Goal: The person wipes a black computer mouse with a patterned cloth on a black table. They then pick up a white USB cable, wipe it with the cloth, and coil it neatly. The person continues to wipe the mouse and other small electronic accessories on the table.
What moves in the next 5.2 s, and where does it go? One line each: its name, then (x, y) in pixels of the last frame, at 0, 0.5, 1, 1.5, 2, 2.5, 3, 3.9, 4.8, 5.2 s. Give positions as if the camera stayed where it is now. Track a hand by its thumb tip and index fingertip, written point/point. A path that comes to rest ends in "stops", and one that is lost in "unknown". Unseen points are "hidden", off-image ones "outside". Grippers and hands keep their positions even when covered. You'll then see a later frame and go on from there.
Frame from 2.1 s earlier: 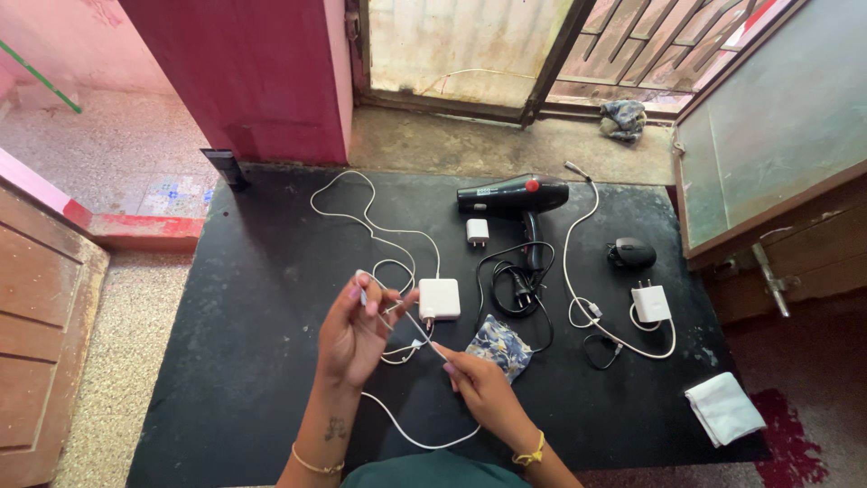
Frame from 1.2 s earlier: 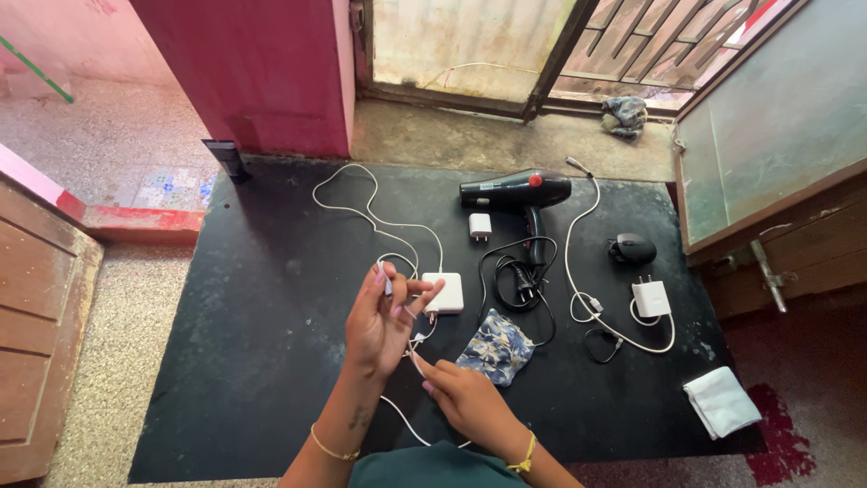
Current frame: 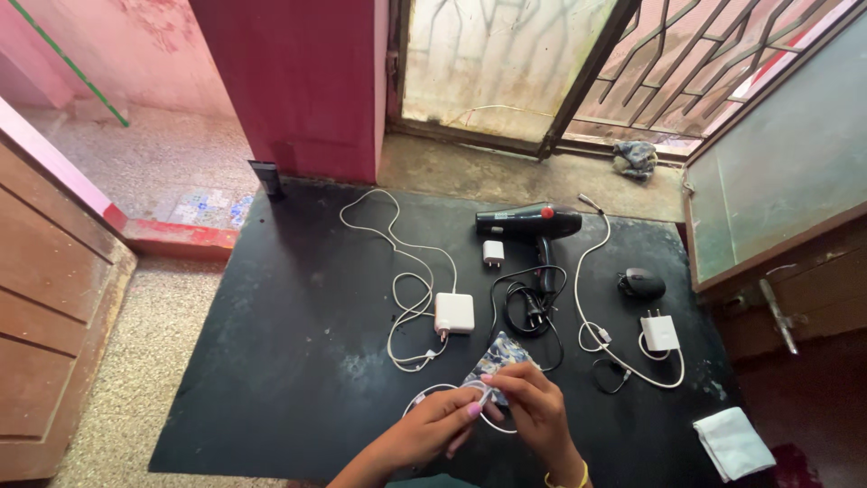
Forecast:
white USB cable: (477, 396) (486, 393) (502, 341) (507, 342) (500, 334) (480, 328) (499, 343) (519, 370) (484, 334) (476, 327)
left hand: (479, 404)/(493, 423) (477, 393)/(501, 421) (505, 334)/(535, 340) (511, 336)/(536, 336) (504, 337)/(514, 313) (482, 324)/(487, 298) (506, 376)/(516, 349) (521, 386)/(548, 383) (495, 336)/(518, 320) (492, 338)/(500, 312)
right hand: (504, 391)/(490, 377) (502, 418)/(491, 385) (525, 390)/(511, 361) (533, 395)/(518, 379) (541, 388)/(528, 367) (554, 369)/(548, 354) (571, 368)/(568, 349) (530, 357)/(517, 356) (487, 377)/(479, 382) (489, 388)/(471, 368)

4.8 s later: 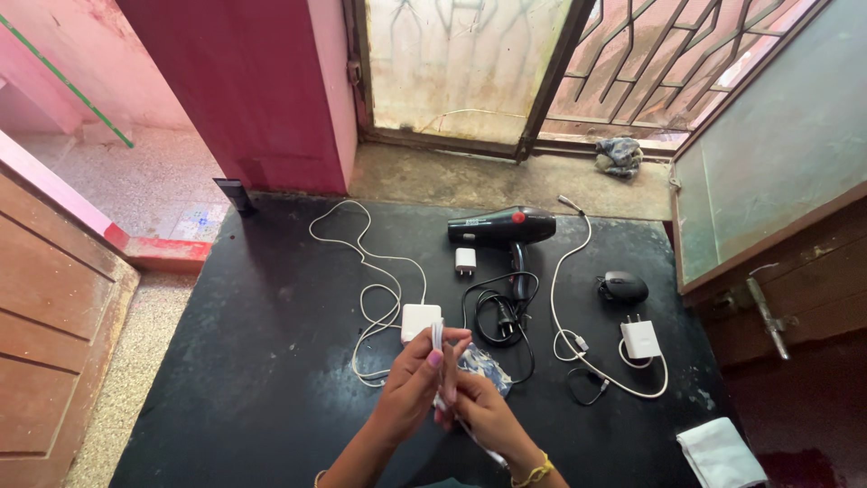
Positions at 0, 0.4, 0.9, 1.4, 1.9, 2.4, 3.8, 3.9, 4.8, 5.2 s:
white USB cable: (438, 347) (431, 340) (431, 343) (436, 348) (453, 354) (470, 364) (477, 379) (473, 378) (478, 404) (478, 425)
left hand: (437, 351)/(466, 334) (440, 352)/(453, 324) (434, 345)/(444, 314) (429, 336)/(440, 309) (473, 371)/(473, 336) (494, 396)/(498, 376) (454, 348)/(474, 366) (453, 349)/(467, 366) (461, 368)/(468, 388) (460, 384)/(463, 398)
right hand: (448, 391)/(440, 396) (447, 403)/(430, 382) (477, 396)/(463, 398) (480, 385)/(480, 376) (481, 374)/(483, 360) (482, 384)/(490, 362) (486, 364)/(479, 333) (485, 367)/(478, 335) (494, 393)/(481, 373) (488, 415)/(482, 393)

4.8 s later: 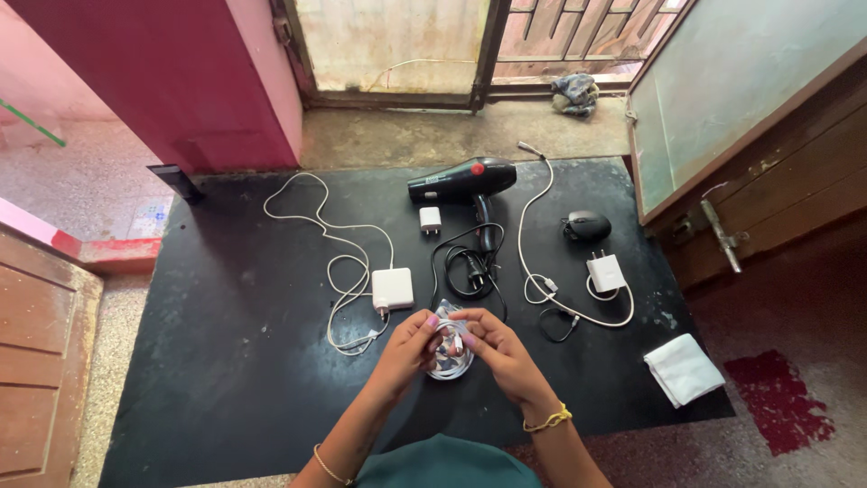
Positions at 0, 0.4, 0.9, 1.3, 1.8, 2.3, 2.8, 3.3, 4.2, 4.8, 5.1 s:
white USB cable: (450, 348) (451, 368) (443, 379) (445, 379) (497, 383) (572, 351) (559, 323) (540, 247) stops
left hand: (431, 317)/(440, 336) (432, 333)/(436, 346) (421, 342)/(421, 338) (428, 348)/(424, 340) (472, 370)/(477, 357) (548, 359)/(544, 345) (541, 332)/(538, 324) (533, 252)/(527, 248) (534, 234)/(528, 232) (553, 252)/(533, 229) (547, 259)/(523, 231)
right hand: (463, 336)/(449, 319) (458, 356)/(449, 337) (454, 369)/(454, 357) (461, 371)/(463, 358) (510, 371)/(514, 358) (588, 339)/(591, 326) (576, 333)/(582, 289) (592, 272)/(599, 245) (579, 284)/(584, 257) (581, 263)/(588, 240) (554, 235)/(556, 224)

